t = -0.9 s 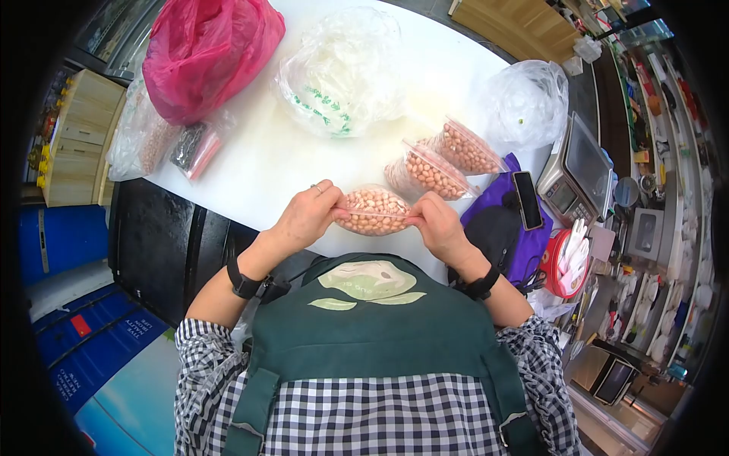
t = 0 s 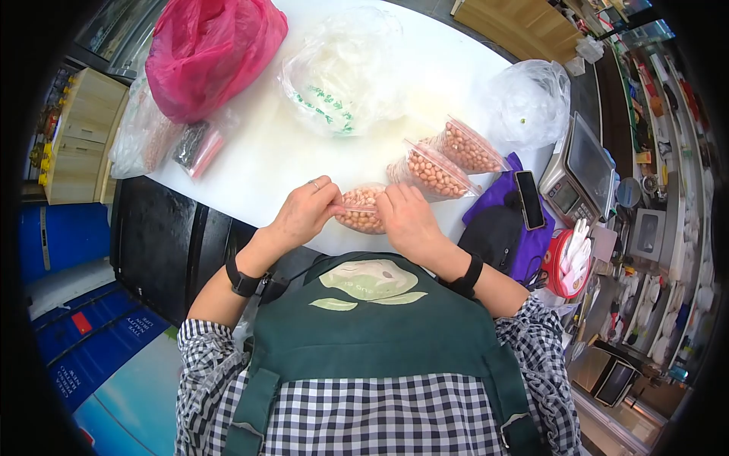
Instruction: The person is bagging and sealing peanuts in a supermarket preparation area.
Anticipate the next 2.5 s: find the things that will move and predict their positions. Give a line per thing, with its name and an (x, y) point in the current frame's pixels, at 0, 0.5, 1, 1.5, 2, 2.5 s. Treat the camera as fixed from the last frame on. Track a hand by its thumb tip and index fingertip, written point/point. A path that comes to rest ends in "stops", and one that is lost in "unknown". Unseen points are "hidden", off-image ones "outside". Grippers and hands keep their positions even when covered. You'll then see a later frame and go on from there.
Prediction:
clear zip bag of peanuts: (367, 210) (369, 209) (358, 209) (391, 219) (395, 220) (397, 223)
left hand: (341, 210)/(332, 203) (329, 220)/(331, 192) (353, 234)/(363, 188) (379, 243)/(395, 188) (379, 247)/(390, 170) (397, 218)/(395, 170)
right hand: (385, 218)/(385, 210) (390, 222)/(398, 203) (382, 236)/(368, 188) (408, 244)/(414, 199) (433, 242)/(448, 204) (427, 217)/(433, 193)

